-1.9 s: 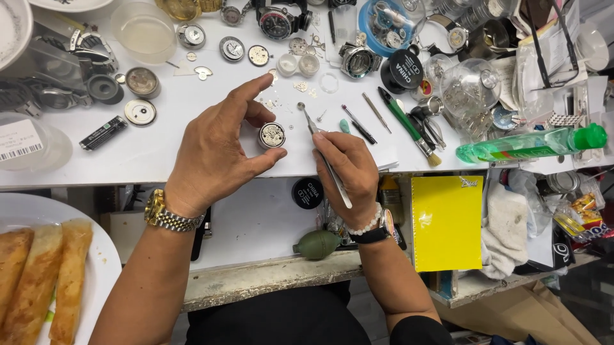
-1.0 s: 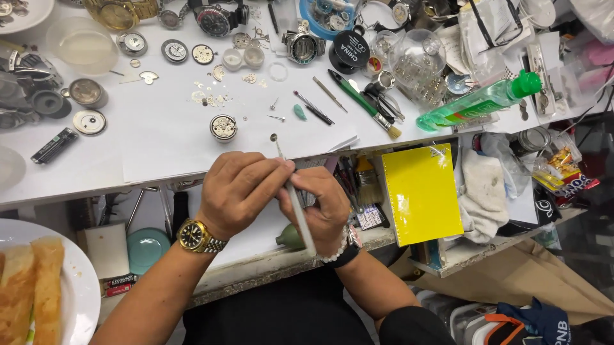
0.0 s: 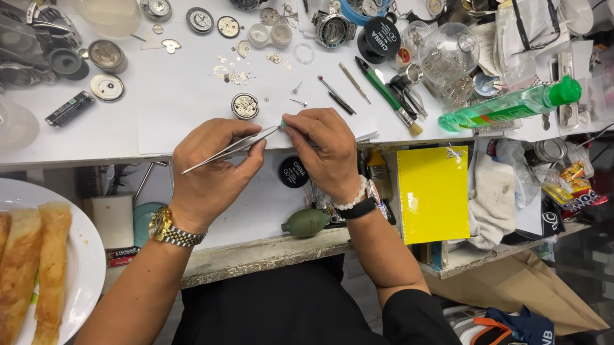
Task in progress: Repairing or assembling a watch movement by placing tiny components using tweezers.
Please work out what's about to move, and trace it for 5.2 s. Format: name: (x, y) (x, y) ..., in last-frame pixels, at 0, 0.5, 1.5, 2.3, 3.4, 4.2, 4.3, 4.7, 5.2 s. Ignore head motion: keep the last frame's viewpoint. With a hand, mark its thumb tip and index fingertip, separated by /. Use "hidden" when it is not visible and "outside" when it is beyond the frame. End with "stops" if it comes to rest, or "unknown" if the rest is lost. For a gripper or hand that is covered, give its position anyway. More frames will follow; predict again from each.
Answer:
steel tweezers: (230, 149) (234, 147) (230, 145) (230, 145) (234, 140) (260, 158) (261, 157) (251, 178) (250, 178)
small round watch gear: (279, 127) (278, 126) hidden hidden (280, 120) (285, 102) (286, 101) (281, 120) (280, 123)
green cleaning putty: (283, 125) (287, 120) (273, 129) (277, 127) (314, 103) (308, 108) (307, 109) (304, 112) (289, 115)
left hand: (263, 136)/(256, 127) (264, 132)/(259, 127) (264, 128)/(258, 127) (263, 129)/(257, 128) (265, 127)/(256, 125) (276, 135)/(276, 125) (275, 133)/(277, 124) (268, 154)/(273, 149) (269, 154)/(270, 154)
right hand: (289, 127)/(284, 115) (289, 124)/(285, 111) (283, 125)/(276, 117) (283, 123)/(276, 116) (318, 108)/(316, 99) (347, 98)/(325, 112) (342, 97)/(326, 98) (312, 113)/(310, 96) (291, 114)/(285, 107)

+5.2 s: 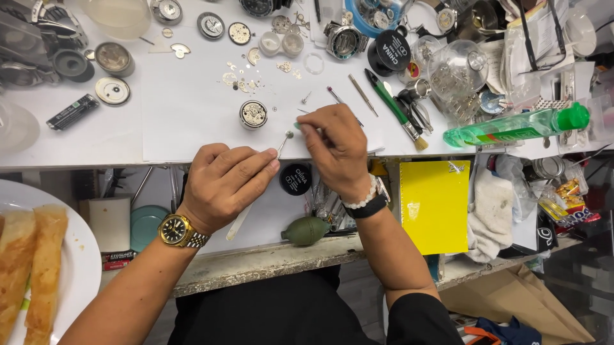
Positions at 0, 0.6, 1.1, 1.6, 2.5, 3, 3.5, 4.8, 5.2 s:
green cleaning putty: (297, 126) (289, 132) (293, 134) (305, 129) (297, 138) (291, 139) (295, 129) (298, 127) (290, 126)
right hand: (301, 126)/(295, 119) (295, 130)/(286, 128) (299, 134)/(292, 130) (311, 130)/(307, 123) (303, 135)/(299, 129) (299, 139)/(294, 133) (299, 132)/(293, 127) (308, 121)/(300, 117) (296, 122)/(289, 117)

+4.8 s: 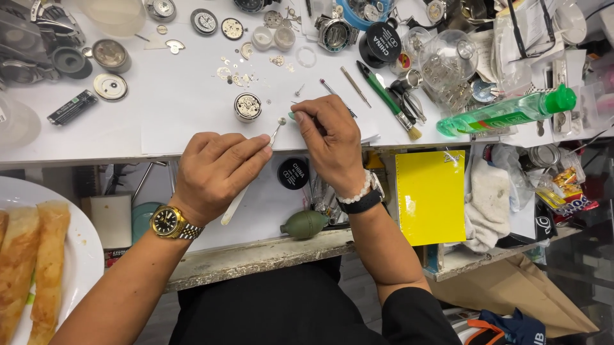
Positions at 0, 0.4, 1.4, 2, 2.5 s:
steel tweezers: (251, 174) (250, 174) (252, 175) (240, 160) (238, 159)
green cleaning putty: (292, 116) (283, 115) (285, 121) (279, 124) (276, 127)
left hand: (266, 153)/(268, 149) (268, 153)/(266, 151) (267, 154)/(269, 148) (265, 142)/(259, 137) (266, 142)/(260, 136)
right hand: (300, 110)/(293, 106) (289, 112)/(282, 107) (292, 117)/(286, 111) (287, 119)/(278, 113) (285, 121)/(276, 115)

